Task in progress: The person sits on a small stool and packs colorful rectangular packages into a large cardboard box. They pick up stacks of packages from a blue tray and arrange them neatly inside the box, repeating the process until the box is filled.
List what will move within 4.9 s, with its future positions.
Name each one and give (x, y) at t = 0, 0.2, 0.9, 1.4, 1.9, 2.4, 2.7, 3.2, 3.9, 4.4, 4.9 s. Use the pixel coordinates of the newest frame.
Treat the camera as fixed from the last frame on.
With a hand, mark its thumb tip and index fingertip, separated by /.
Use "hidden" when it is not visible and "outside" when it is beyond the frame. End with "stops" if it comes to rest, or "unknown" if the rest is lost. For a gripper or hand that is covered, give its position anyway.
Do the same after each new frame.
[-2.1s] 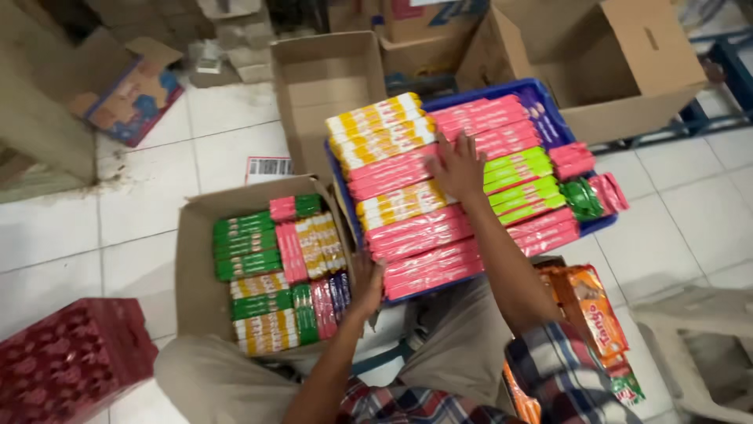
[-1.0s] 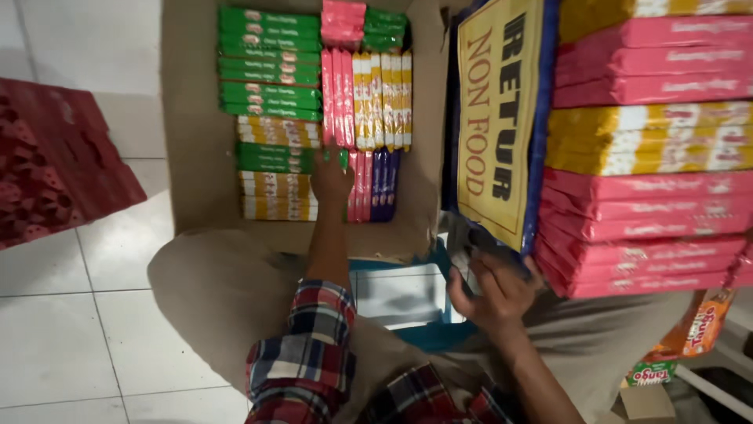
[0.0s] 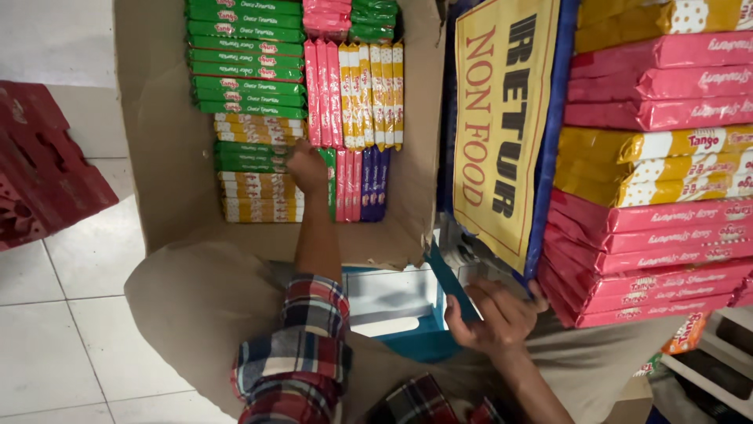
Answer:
pink wafer pack bundle: (322, 93) (322, 93) (325, 113) (323, 116) (402, 219) outside outside outside outside outside outside
left hand: (304, 149)/(307, 150) (318, 149)/(308, 144) (319, 121)/(327, 109) (339, 133)/(310, 101) (362, 311)/(287, 258) (569, 279)/(536, 210) (587, 234)/(546, 170) (554, 237)/(516, 167) (582, 237)/(539, 167) (582, 233)/(534, 163) (583, 237)/(531, 163)
right hand: (452, 294)/(463, 295) (452, 294)/(465, 298) (447, 288)/(459, 287) (444, 288)/(458, 284) (475, 323)/(506, 238) outside outside outside outside outside outside

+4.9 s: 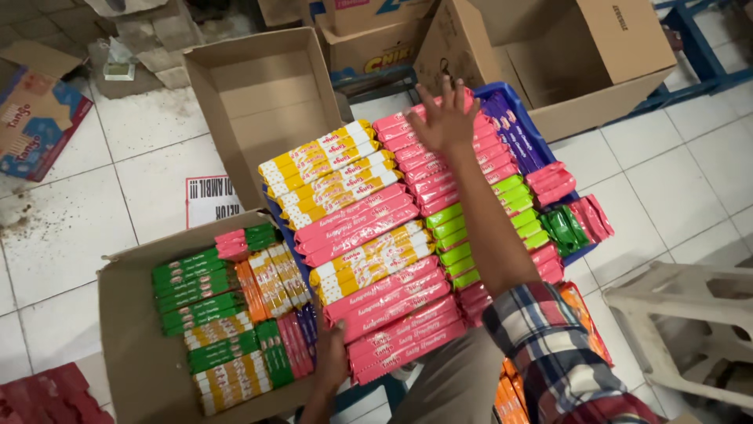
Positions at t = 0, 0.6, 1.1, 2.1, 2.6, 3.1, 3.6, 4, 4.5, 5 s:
yellow wafer pack bundle: (269, 283) (269, 283) (269, 283) (260, 281) (241, 302) (425, 314) (592, 95) (489, 113) (495, 118) (504, 131)
left hand: (344, 319)/(315, 287) (334, 309)/(316, 277) (293, 314)/(292, 309) (281, 294)/(243, 289) (249, 342)/(233, 316) (377, 366)/(357, 322) (383, 337)/(365, 310) (384, 337)/(364, 311) (385, 335)/(367, 309) (389, 331)/(374, 307)
right hand: (407, 109)/(419, 85) (342, 257)/(341, 235) (319, 360)/(315, 338) (344, 390)/(343, 378) (300, 420)/(309, 367) (436, 342)/(461, 292) (568, 116)/(645, 72) (487, 131)/(490, 106) (480, 141)/(489, 111) (459, 166)/(476, 138)

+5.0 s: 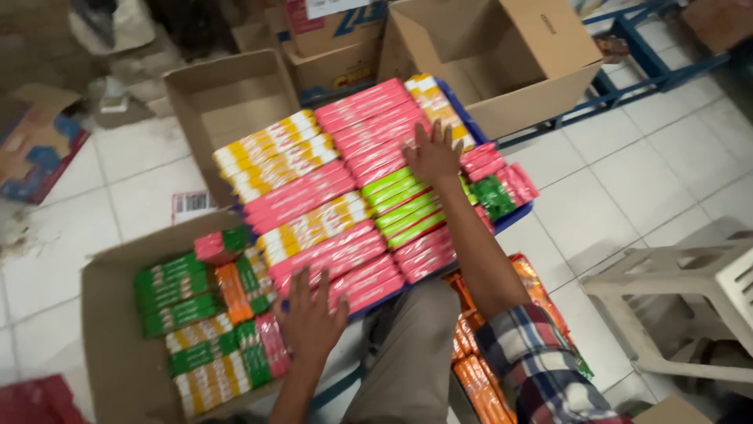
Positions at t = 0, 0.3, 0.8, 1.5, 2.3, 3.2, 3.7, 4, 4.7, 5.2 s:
green wafer pack bundle: (181, 314) (181, 314) (181, 314) (184, 320) (161, 305) (528, 119) (461, 77) (459, 92) (461, 99) (467, 104)
left hand: (342, 293)/(326, 269) (338, 300)/(321, 280) (244, 337)/(237, 331) (224, 316)/(221, 300) (167, 309)/(132, 310) (355, 279)/(333, 247) (348, 280)/(324, 246) (350, 280)/(325, 248) (349, 284)/(323, 251) (353, 280)/(329, 246)
right hand: (401, 144)/(418, 122) (313, 250)/(315, 225) (266, 347)/(264, 338) (269, 334)/(278, 335) (259, 338)/(261, 333) (508, 128)/(578, 98) (452, 102)/(468, 61) (449, 104)/(459, 77) (443, 90)/(465, 110) (430, 101)/(443, 76)

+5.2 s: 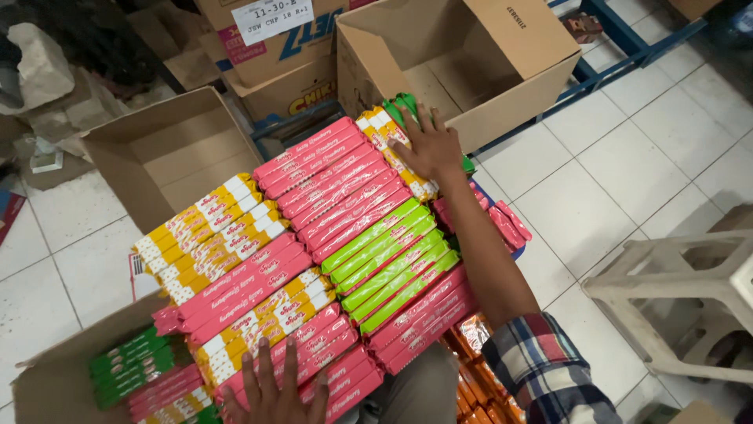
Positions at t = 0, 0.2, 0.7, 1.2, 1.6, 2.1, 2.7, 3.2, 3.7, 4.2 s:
yellow wafer pack bundle: (243, 334) (243, 334) (243, 334) (243, 334) (243, 334) (243, 334) (243, 334) (239, 329) (250, 370) outside
left hand: (324, 374)/(290, 339) (324, 372)/(290, 338) (325, 369)/(293, 330) (306, 423)/(289, 384) outside outside (258, 366)/(253, 341) (267, 346)/(240, 336) (254, 380)/(246, 373) outside
right hand: (389, 140)/(402, 107) (388, 150)/(405, 118) (376, 241)/(392, 203) (329, 377)/(334, 337) outside outside outside/(306, 416) outside/(298, 417) outside/(307, 410) outside

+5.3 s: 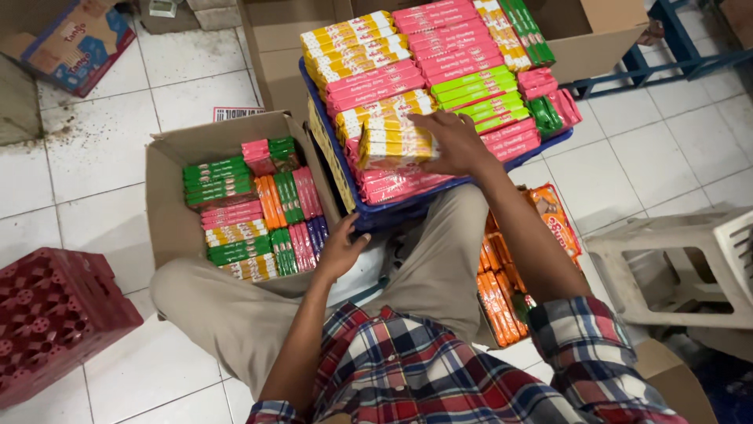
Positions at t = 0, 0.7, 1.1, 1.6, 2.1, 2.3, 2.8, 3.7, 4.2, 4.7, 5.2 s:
yellow wafer pack bundle: (400, 141) (364, 23) (344, 26) (343, 22) (345, 18) (344, 6) stops
green wafer pack bundle: (220, 192) (220, 192) (220, 192) (220, 192) (220, 192) (220, 192) (220, 192) (225, 199) (234, 170) (298, 187) (357, 53)
left hand: (369, 237)/(358, 215) (343, 161)/(339, 151) (344, 156)/(337, 147) (342, 152)/(334, 146) (343, 152)/(333, 146) (345, 155)/(334, 146) (343, 169)/(336, 158) (235, 211)/(238, 194) (249, 175)/(226, 172) (302, 201)/(276, 178) (356, 203)/(354, 178)
right hand: (422, 170)/(412, 122) (374, 48)/outside (362, 40)/(335, 6) (352, 37)/outside (349, 33)/outside (356, 29)/outside (306, 177)/(297, 146) (341, 216)/(343, 204) (331, 217)/(332, 196) (308, 211)/(314, 144) (383, 87)/(367, 28)

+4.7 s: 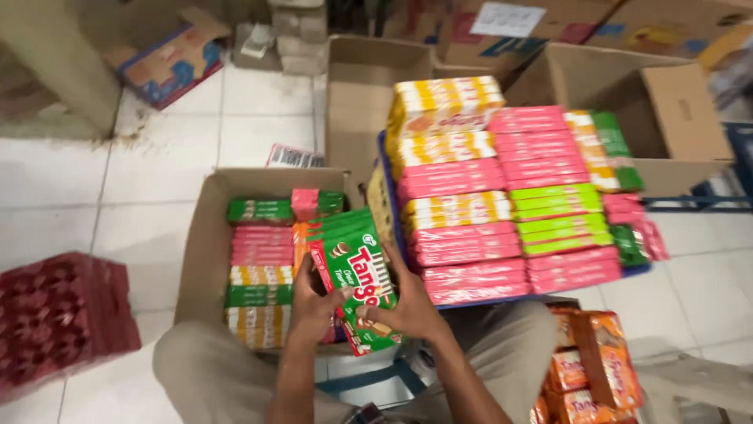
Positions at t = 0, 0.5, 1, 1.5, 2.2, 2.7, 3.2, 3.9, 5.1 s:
green wafer pack bundle: (356, 280) (454, 155) (441, 138) (433, 142) (456, 144) stops
pink wafer pack bundle: (305, 203) (305, 203) (305, 203) (305, 203) (305, 203) (311, 206) (304, 188) (345, 218) (440, 166)
left hand: (355, 293)/(332, 258) (401, 290)/(405, 262) (399, 300)/(398, 269) (401, 307)/(401, 277) (307, 246)/(310, 237) (305, 221)/(305, 212) (293, 203)/(299, 200) (280, 218)/(294, 215) (433, 319)/(403, 275)
right hand: (362, 313)/(384, 235) (469, 191)/(466, 130) (464, 157)/(446, 116) (443, 162)/(435, 121) (372, 302)/(380, 273) (378, 304)/(379, 288) (376, 305)/(379, 288) (361, 272)/(395, 202) (459, 185)/(450, 143)

